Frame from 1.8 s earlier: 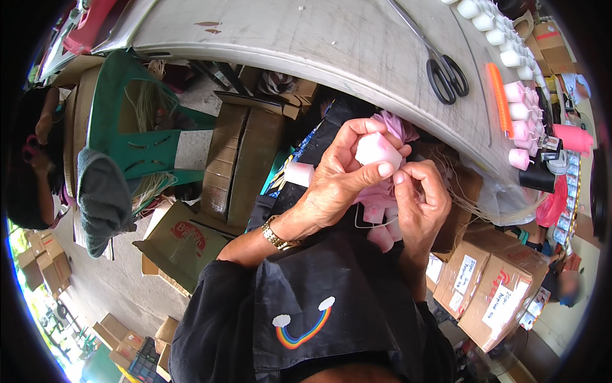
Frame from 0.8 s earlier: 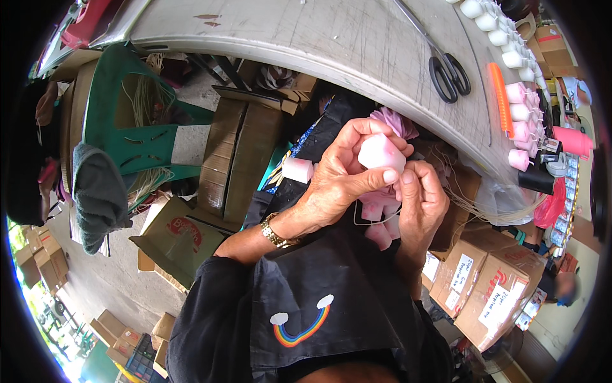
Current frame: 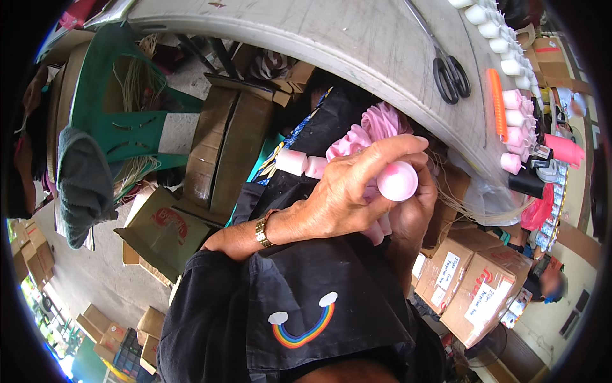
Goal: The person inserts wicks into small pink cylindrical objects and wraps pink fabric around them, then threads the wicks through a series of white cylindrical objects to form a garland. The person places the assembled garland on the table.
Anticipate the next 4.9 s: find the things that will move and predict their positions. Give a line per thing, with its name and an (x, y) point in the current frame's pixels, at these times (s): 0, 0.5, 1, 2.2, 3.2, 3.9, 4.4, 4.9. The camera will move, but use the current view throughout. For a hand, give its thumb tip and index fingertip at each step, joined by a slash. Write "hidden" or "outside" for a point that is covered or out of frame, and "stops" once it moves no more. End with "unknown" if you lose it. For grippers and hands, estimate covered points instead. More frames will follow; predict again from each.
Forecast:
small pink cylindrical candle: (397, 181) (373, 153) (350, 126) (321, 118) (368, 140) (363, 130) (351, 112) (353, 118)
thin metal rod: (477, 77) (477, 77) (477, 77) (362, 172) (376, 182) (368, 177) (359, 163) (360, 164)
white wick string: (356, 218) (356, 218) (386, 184) (371, 202) (354, 215) (358, 213) (363, 213) (355, 210)
left hand: (395, 196)/(415, 142) (391, 180)/(385, 118) (350, 112)/(360, 104) (307, 97)/(324, 99) (382, 149)/(384, 115) (382, 151)/(350, 102) (365, 122)/(339, 86) (360, 128)/(346, 93)
right hand: (398, 173)/(396, 161) (455, 150)/(453, 145) (469, 158)/(476, 145) (399, 234)/(398, 213) (377, 216)/(374, 197) (371, 209)/(358, 193) (367, 208)/(353, 193) (364, 186)/(349, 172)

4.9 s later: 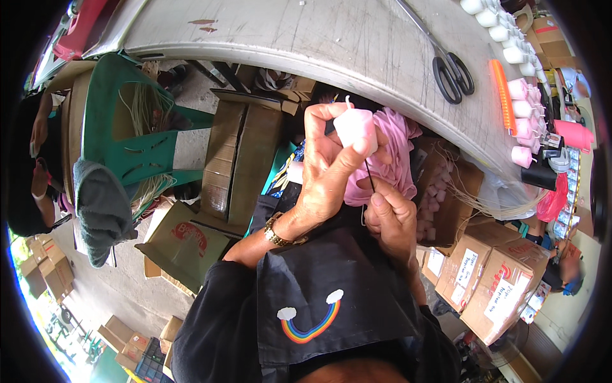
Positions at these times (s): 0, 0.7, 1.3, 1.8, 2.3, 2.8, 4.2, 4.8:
small pink cylindrical candle: (356, 129) (323, 119) (293, 109) (374, 163) (377, 188) (398, 222) hidden hidden
thin metal rod: (368, 172) (351, 162) (417, 103) (466, 57) stops
white wick string: (363, 220) (364, 214) (342, 213) (372, 226) (374, 237) (490, 225) (402, 145) (399, 133)
left hand: (362, 141)/(347, 104) (334, 107)/(313, 92) (299, 92)/(292, 86) (391, 168)/(386, 116) (394, 198)/(400, 123) (398, 239)/(413, 225) (403, 152)/(405, 166) (401, 138)/(403, 151)
right hand: (374, 193)/(358, 180) (370, 189)/(363, 179) (470, 205)/(472, 189) (475, 123)/(473, 104) (398, 181)/(401, 170) (562, 226)/(567, 217) (402, 168)/(403, 169) (410, 171)/(412, 171)

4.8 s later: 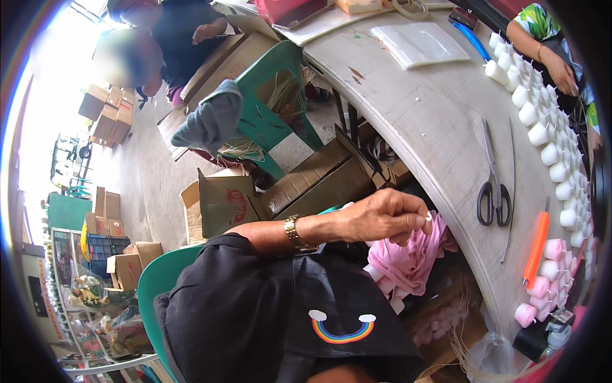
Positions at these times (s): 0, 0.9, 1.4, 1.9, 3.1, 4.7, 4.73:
small pink cylindrical candle: hidden (406, 253) (439, 257) (468, 293) (409, 263) (403, 259) (403, 259)
white wick string: (428, 218) (381, 290) (395, 253) (406, 216) hidden (423, 202) (419, 202)
pink cloth: (409, 257) (409, 257) (400, 244) (431, 257) (377, 237) (380, 231) (379, 230)
left hand: (427, 221)/(425, 236) (404, 242)/(409, 248) (422, 214)/(420, 223) (406, 219)/(411, 232) (397, 255)/(410, 231) (400, 269)/(426, 239) (398, 267)/(424, 239)
right hand: (432, 298)/(433, 299) (397, 260)/(423, 235) (421, 255)/(436, 252) (443, 296)/(461, 274) (384, 255)/(419, 222) (419, 271)/(441, 233) (415, 267)/(433, 232)

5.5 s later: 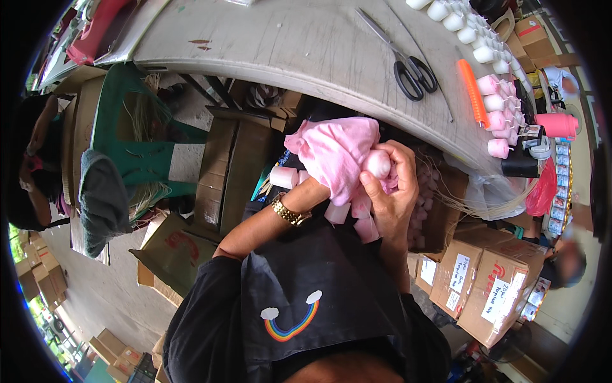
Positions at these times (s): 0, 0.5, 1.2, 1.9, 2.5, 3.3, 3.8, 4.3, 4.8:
small pink cylindrical candle: (377, 164) (427, 165) (380, 170) (339, 103) (328, 103) (335, 149) (338, 150) (348, 164) (344, 124)
white wick string: hidden hidden (362, 206) (377, 161) (380, 162) (384, 163) (376, 158) (380, 159) (390, 165)
pink cloth: (337, 153) (369, 168) (360, 175) stops
left hand: (385, 165)/(365, 149) (356, 190)/(362, 176) (386, 170)/(391, 165) (340, 106)/(352, 77) (318, 102)/(352, 87) (370, 151)/(367, 152) (376, 157)/(368, 147) (359, 138)/(367, 140) (309, 101)/(370, 114)
right hand: (365, 171)/(382, 146) (420, 164)/(434, 154) (377, 179)/(386, 126) (344, 162)/(357, 136) (356, 153)/(357, 137) (376, 162)/(381, 153) (372, 156)/(377, 152) (375, 157)/(380, 153) (378, 159)/(385, 155)

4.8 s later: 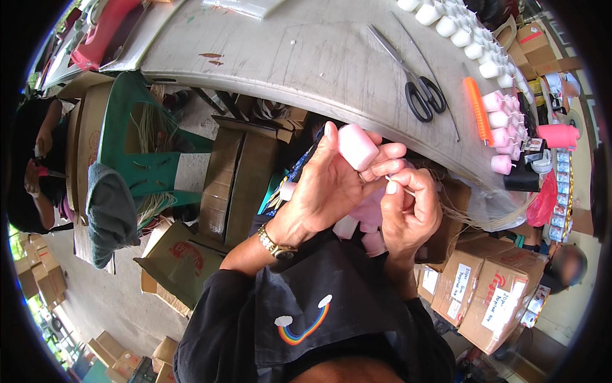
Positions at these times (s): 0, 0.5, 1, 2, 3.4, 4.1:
small pink cylindrical candle: (357, 146) (361, 150) (359, 149) (358, 151) (263, 138) (265, 140)
thin metal rod: (432, 73) (432, 73) (432, 73) (432, 73) (330, 177) (328, 177)
white wick string: (400, 187) (386, 181) (385, 179) (420, 208) (391, 244) (391, 246)
left hand: (322, 122)/(382, 137) (325, 126)/(383, 142) (328, 130)/(381, 143) (356, 155)/(365, 134) (272, 140)/(261, 125) (266, 142)/(261, 125)
right hand: (388, 180)/(395, 178) (376, 167)/(384, 166) (374, 165)/(382, 163) (460, 144)/(462, 121) (409, 254)/(396, 229) (417, 250)/(401, 228)

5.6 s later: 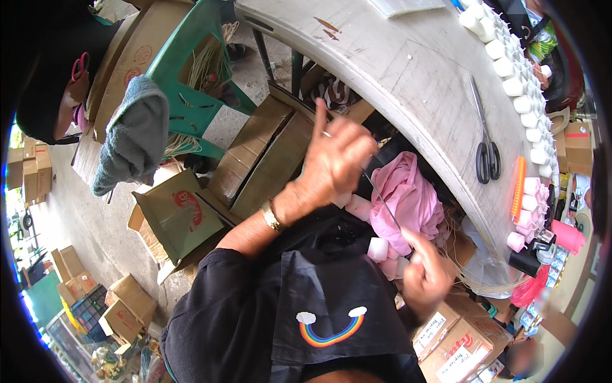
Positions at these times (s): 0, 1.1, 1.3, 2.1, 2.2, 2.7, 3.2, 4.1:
small pink cylindrical candle: hidden (370, 161) (380, 169) (399, 183) (399, 183) (397, 176) (395, 174) (405, 205)
thin metal rod: (383, 202) (507, 143) stops
white wick string: hidden (432, 250) (449, 258) (408, 201) (408, 201) (413, 192) (411, 204) (387, 174)
left hand: (356, 154)/(370, 150) (361, 132)/(386, 152) (363, 136)/(397, 165) (374, 149)/(414, 181) (377, 150)/(412, 180) (376, 150)/(411, 170) (384, 159)/(403, 162) (413, 208)/(411, 187)
right hand: (414, 259)/(408, 228) (510, 206)/(516, 190) (513, 216)/(527, 208) (409, 203)/(420, 200) (410, 203)/(420, 200) (417, 205)/(420, 195) (409, 214)/(419, 195) (408, 229)/(419, 219)

